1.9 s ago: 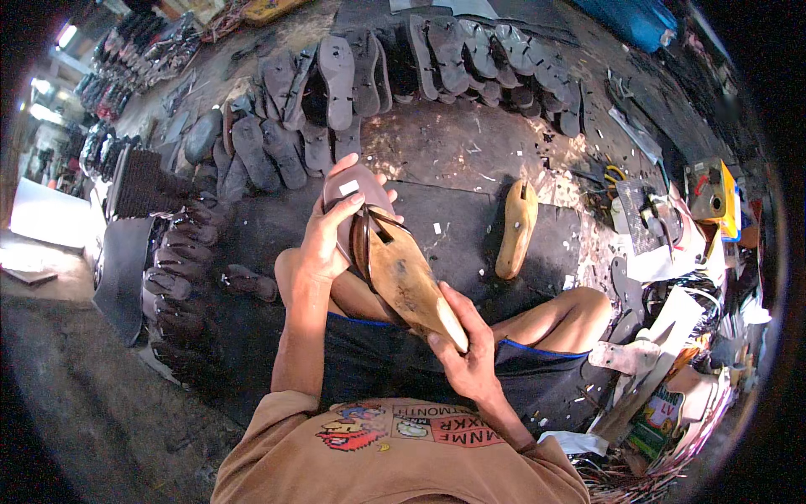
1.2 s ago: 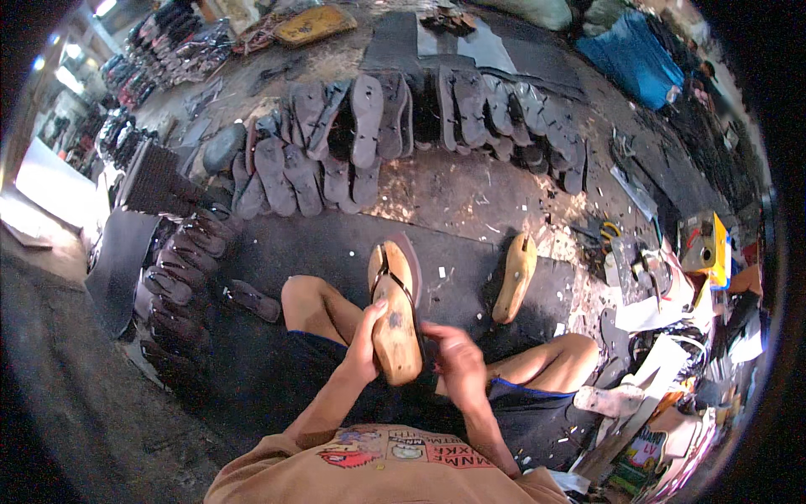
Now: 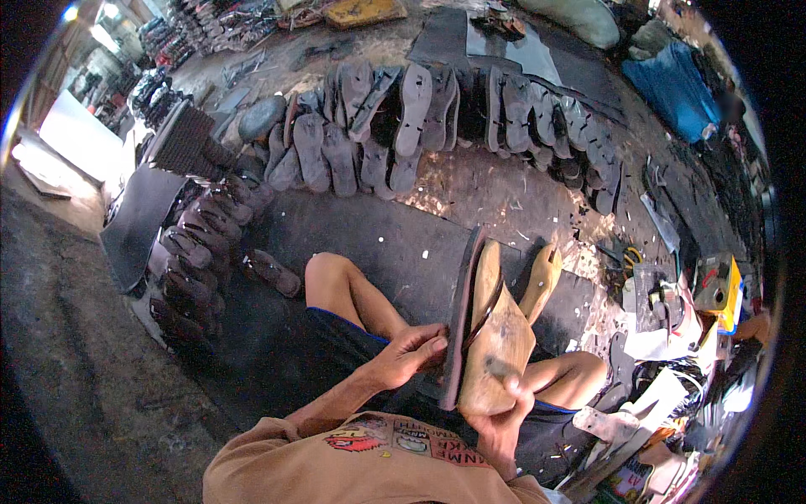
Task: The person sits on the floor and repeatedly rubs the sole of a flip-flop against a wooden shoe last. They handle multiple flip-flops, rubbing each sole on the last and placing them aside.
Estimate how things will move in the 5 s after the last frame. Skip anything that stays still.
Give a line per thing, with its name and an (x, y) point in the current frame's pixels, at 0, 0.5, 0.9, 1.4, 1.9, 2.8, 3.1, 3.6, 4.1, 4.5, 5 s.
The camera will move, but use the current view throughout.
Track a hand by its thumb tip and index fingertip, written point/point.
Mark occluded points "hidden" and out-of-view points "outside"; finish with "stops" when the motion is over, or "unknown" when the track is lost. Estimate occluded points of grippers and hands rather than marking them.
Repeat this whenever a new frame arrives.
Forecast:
wooden shoe last with dark smudge: (496, 338) (455, 285) (500, 285) (506, 270) stops
wooden shoe last with white dot: (542, 282) (542, 282) (542, 282) (542, 282) (542, 282) (542, 282) (542, 282) (544, 279) (469, 327) (441, 303) (429, 295)
brown flip-flop: (462, 318) (462, 264) (402, 235) (294, 261) (190, 269) hidden hidden hidden hidden hidden hidden
brown flip-flop: (311, 151) (311, 151) (311, 151) (311, 151) (315, 149) (396, 263) (484, 314) (436, 267) (382, 221) (411, 234) (416, 233)
left hand: (440, 339)/(447, 348) (417, 305)/(431, 291) (386, 270)/(368, 240) (283, 308)/(274, 291) (211, 287)/(203, 295) (379, 281)/(385, 257) (446, 329)/(472, 314) (410, 225)/(449, 193) (358, 191)/(334, 161) (408, 210)/(399, 175) (387, 203)/(383, 177)
right hand: (514, 378)/(479, 339) (422, 342)/(488, 296) (477, 316)/(512, 285) (343, 242)/(334, 207) (333, 191)/(338, 157) (439, 292)/(460, 256) (472, 329)/(489, 292) (525, 298)/(559, 277) (496, 350)/(485, 335) (439, 361)/(465, 328) (427, 364)/(457, 334)

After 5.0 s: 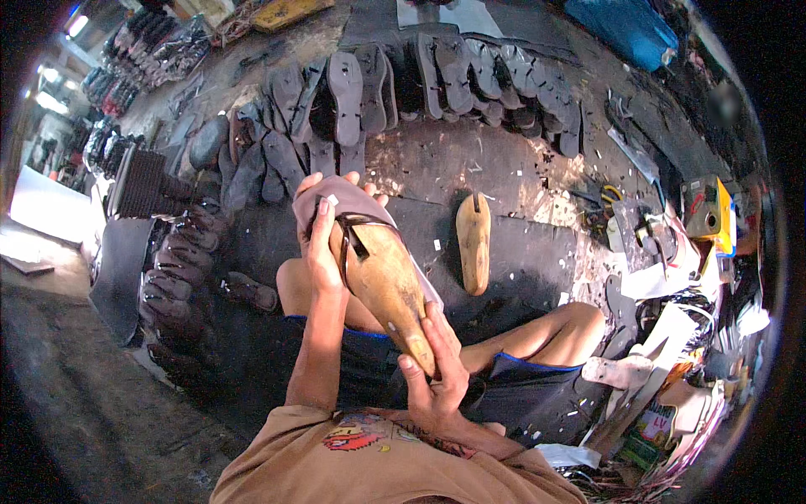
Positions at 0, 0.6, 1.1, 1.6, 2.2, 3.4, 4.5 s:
wooden shoe last with white dot: (384, 287) (394, 271) (380, 282) (380, 331) (458, 286) (518, 243) (511, 242)
brown flip-flop: (359, 227) (369, 239) (395, 264) (417, 309) (444, 265) (390, 263) hidden
brown flip-flop: (285, 164) (285, 164) (285, 164) (285, 164) (285, 164) (285, 164) (292, 228)
left hand: (322, 205)/(315, 179) (374, 220)/(355, 187) (365, 272)/(389, 271) (348, 312)/(397, 310) (410, 296)/(421, 297) (366, 282)/(411, 272) (242, 293)/(222, 274)
right hand: (402, 356)/(424, 320) (414, 332)/(434, 297) (383, 354)/(392, 314) (424, 344)/(402, 352) (420, 363)/(463, 294) (507, 261)/(533, 230) (359, 240)/(357, 231)

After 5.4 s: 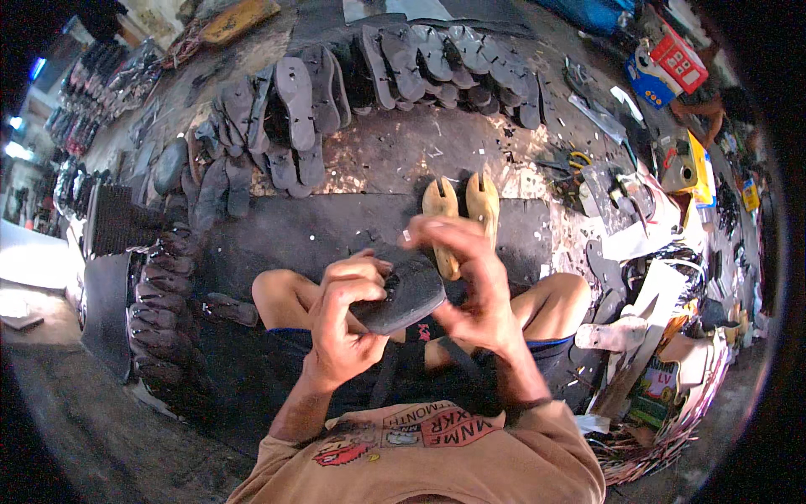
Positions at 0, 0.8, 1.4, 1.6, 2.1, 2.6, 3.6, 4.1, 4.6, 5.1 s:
wooden shoe last with dark smudge: (441, 220) (413, 264) (383, 274) (382, 267) (377, 293) (404, 281) (405, 258) (437, 239) (439, 215) (439, 215)
brown flip-flop: (397, 290) (310, 234) (343, 244) (356, 264) (396, 272) (405, 248) (378, 241) (299, 220) (266, 295) (158, 374)
left hand: (404, 312)/(376, 291) (274, 196)/(265, 176) (342, 218)/(327, 181) (341, 231)/(341, 202) (346, 288)/(383, 281) (406, 290)/(387, 270) (382, 300)/(393, 273) (300, 268)/(280, 252) (270, 341)/(260, 327) (159, 378)/(162, 377)
right hand: (430, 286)/(430, 228) (444, 318)/(447, 263) (406, 327)/(415, 282) (399, 310)/(407, 270) (415, 298)/(394, 309) (419, 311)/(416, 290) (396, 340)/(437, 252) (417, 290)/(438, 235) (316, 234)/(308, 209) (380, 191)/(386, 179)

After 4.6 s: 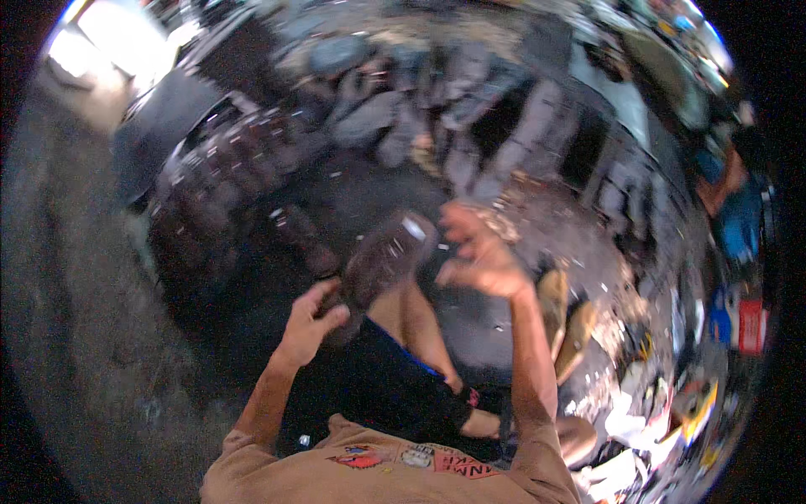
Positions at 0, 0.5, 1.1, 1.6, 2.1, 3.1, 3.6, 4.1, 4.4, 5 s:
wooden shoe last with dark smudge: (552, 309) (552, 309) (552, 309) (552, 309) (552, 309) (509, 377) (506, 353) (474, 340) (487, 362) (537, 367)
brown flip-flop: (380, 267) (175, 221) hidden hidden hidden hidden hidden hidden hidden hidden
brown flip-flop: hidden (498, 233) (525, 316) (554, 392) (548, 409) (490, 257) (513, 318) (502, 332) (517, 362) (543, 352)
left hand: (345, 310)/(340, 284) (174, 228)/(176, 226) (511, 322)/(516, 294) (543, 401)/(553, 400) (525, 408)/(549, 404) (508, 227)/(502, 179) (543, 292)/(547, 242) (479, 326)/(495, 330) (487, 368)/(500, 354) (530, 375)/(522, 366)
right hand: (465, 251)/(472, 220) (524, 254)/(531, 245) (506, 382)/(523, 367) (536, 406)/(553, 397) (531, 418)/(569, 387) (499, 433)/(532, 397) (487, 407)/(525, 381) (500, 390)/(499, 368) (500, 390)/(479, 377) (484, 423)/(536, 379)

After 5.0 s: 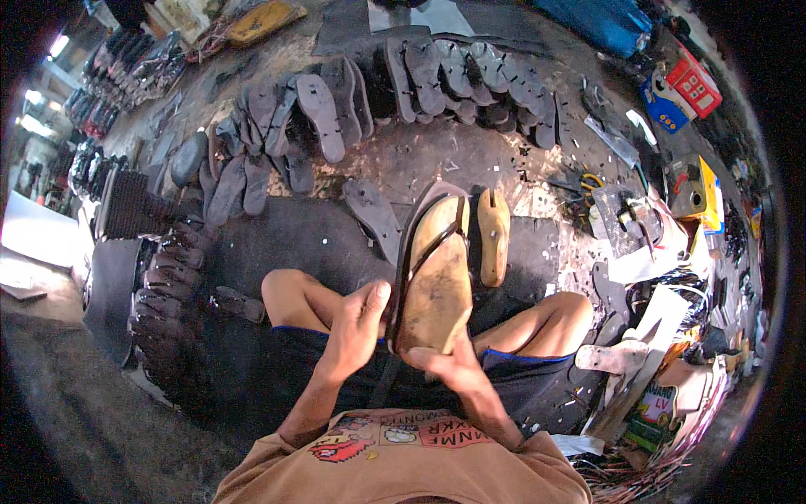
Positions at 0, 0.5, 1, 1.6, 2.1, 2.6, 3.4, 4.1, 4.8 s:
wooden shoe last with dark smudge: (436, 277) (439, 281) (395, 265) (459, 221) (459, 221) (459, 221) (459, 221) (459, 221) (392, 294)
brown flip-flop: (413, 262) (410, 266) (398, 228) (392, 309) (174, 407) hidden hidden hidden hidden
brown flip-flop: (375, 218) (375, 218) (375, 218) (375, 218) (388, 215) (296, 278) (396, 284) (394, 288) (300, 233)
left hand: (395, 288)/(400, 287) (388, 307)/(402, 308) (358, 275)/(371, 264) (374, 349)/(361, 315) (182, 414)/(185, 418) (296, 298)/(267, 262) (394, 301)/(389, 279) (381, 298)/(370, 277) (281, 203)/(264, 180)
right hand: (404, 355)/(437, 288) (419, 367)/(457, 290) (388, 327)/(433, 266) (419, 296)/(419, 250) (409, 240)/(419, 218) (385, 290)/(384, 269) (423, 302)/(428, 272) (421, 292)/(425, 254) (431, 350)/(418, 298)

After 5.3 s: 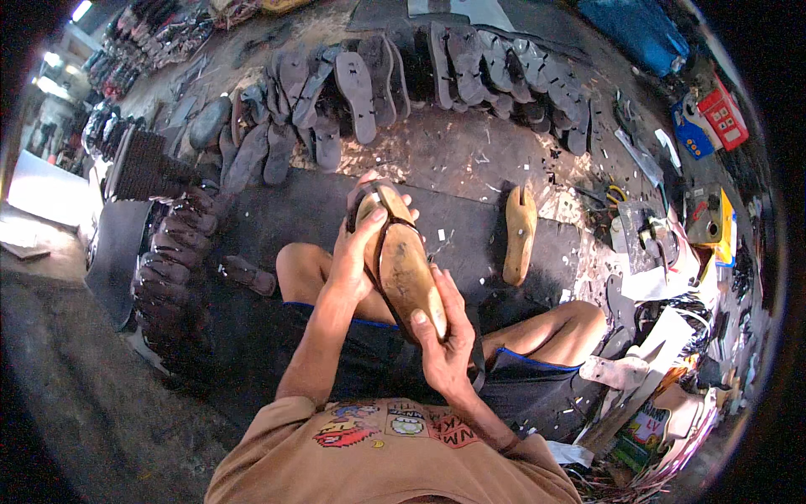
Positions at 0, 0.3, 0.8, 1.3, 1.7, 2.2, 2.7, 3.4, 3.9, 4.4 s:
wooden shoe last with dark smudge: (405, 265) (396, 263) (407, 309) (461, 283) (468, 280) (424, 245) (470, 226) stops
brown flip-flop: (375, 246) (402, 248) (445, 281) (447, 250) (445, 256) (426, 221) (383, 259) (166, 366) hidden hidden
brown flip-flop: hidden hidden hidden hidden hidden hidden hidden hidden (335, 138) (494, 183)
left hand: (374, 209)/(373, 178) (389, 267)/(407, 263) (391, 313)/(426, 289) (432, 285)/(425, 268) (406, 305)/(425, 303) (389, 271)/(406, 257) (372, 300)/(353, 258) (170, 377)/(174, 371) (188, 359)/(186, 364) (247, 248)/(238, 231)
right hand: (418, 314)/(435, 272) (414, 317)/(423, 282) (446, 334)/(426, 335) (420, 338)/(461, 286) (435, 352)/(481, 283) (409, 304)/(463, 249) (448, 272)/(488, 212) (400, 211)/(406, 200) (327, 172)/(352, 138) (502, 252)/(480, 252)

